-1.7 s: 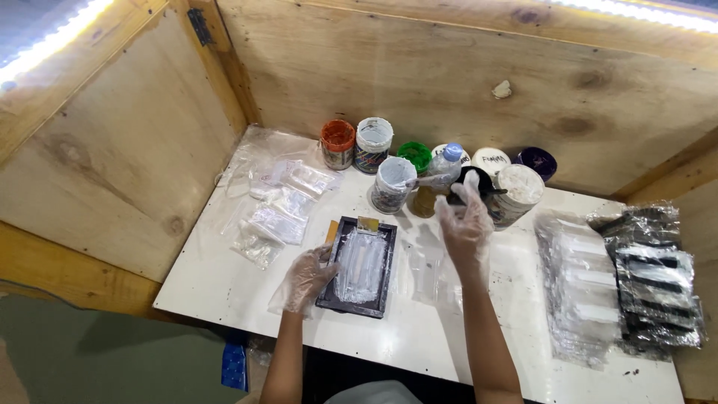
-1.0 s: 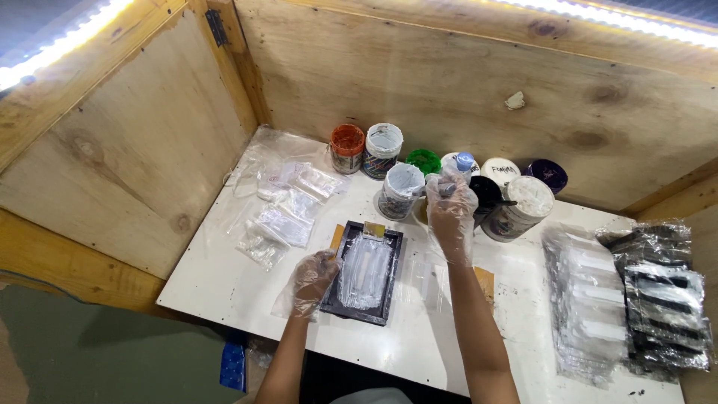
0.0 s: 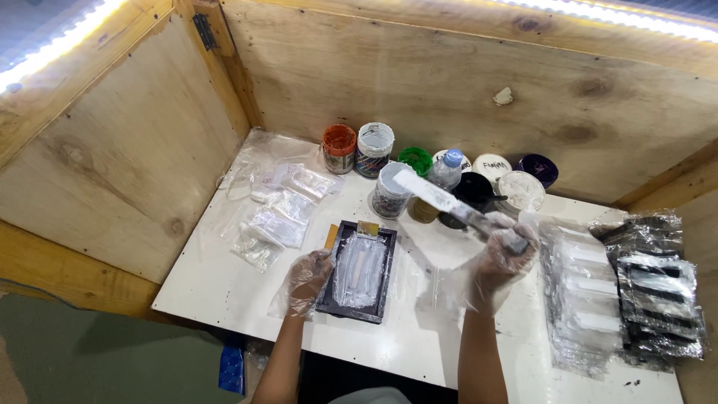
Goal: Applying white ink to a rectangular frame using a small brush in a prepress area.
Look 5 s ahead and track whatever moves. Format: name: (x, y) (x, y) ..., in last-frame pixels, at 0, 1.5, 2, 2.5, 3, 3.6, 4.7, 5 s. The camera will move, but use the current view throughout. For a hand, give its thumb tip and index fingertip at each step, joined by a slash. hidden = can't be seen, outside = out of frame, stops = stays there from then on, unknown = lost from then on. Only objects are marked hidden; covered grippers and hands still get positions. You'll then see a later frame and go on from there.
long ink-covered metal spatula: (458, 209) (414, 261) (412, 266) (418, 269) (418, 268) (422, 261) (420, 263) (428, 258)
right hand: (494, 220)/(506, 216) (449, 270)/(460, 261) (453, 278)/(466, 275) (456, 287)/(474, 288) (459, 282)/(474, 286) (464, 267)/(480, 261) (460, 256)/(469, 253) (474, 257)/(483, 253)

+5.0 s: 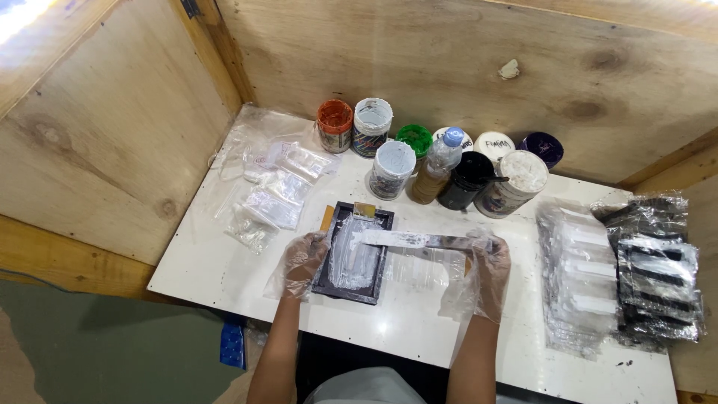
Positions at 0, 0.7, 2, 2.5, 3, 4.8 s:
long ink-covered metal spatula: (425, 240) (427, 245) (416, 169) stops
small yellowish squeegee: (363, 211) (363, 211) (363, 211) (363, 211) (366, 211) (363, 231)
right hand: (473, 239)/(482, 236) (474, 241)/(484, 238) (418, 160)/(428, 151) (422, 162)/(445, 150) (368, 212)/(378, 196) (367, 229)/(372, 243)

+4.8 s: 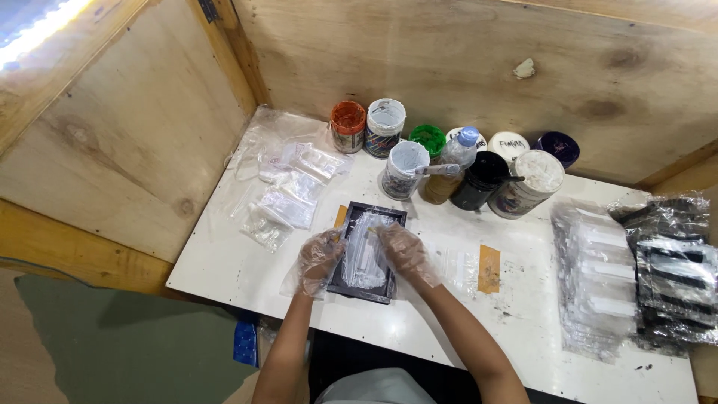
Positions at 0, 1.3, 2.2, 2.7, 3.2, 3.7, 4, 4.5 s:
black rectangular screen-printing frame: (367, 252) (367, 252) (367, 252) (368, 254) (352, 253) (308, 260) (310, 262) (320, 262)
small yellowish squeegee: (375, 232) (378, 215) (377, 215) (378, 214) (359, 210) (310, 219) (314, 220) (320, 221)
left hand: (340, 246)/(334, 239) (314, 235)/(322, 229) (346, 243)/(341, 233) (350, 259)/(341, 248) (326, 252)/(320, 242) (284, 265)/(272, 262) (287, 267)/(271, 265) (302, 255)/(280, 256)
right hand: (379, 230)/(383, 244) (374, 212)/(378, 205) (501, 251)/(498, 231) (489, 258)/(478, 238) (490, 261)/(480, 240) (471, 263)/(476, 240) (471, 270)/(475, 243) (470, 273)/(467, 248)

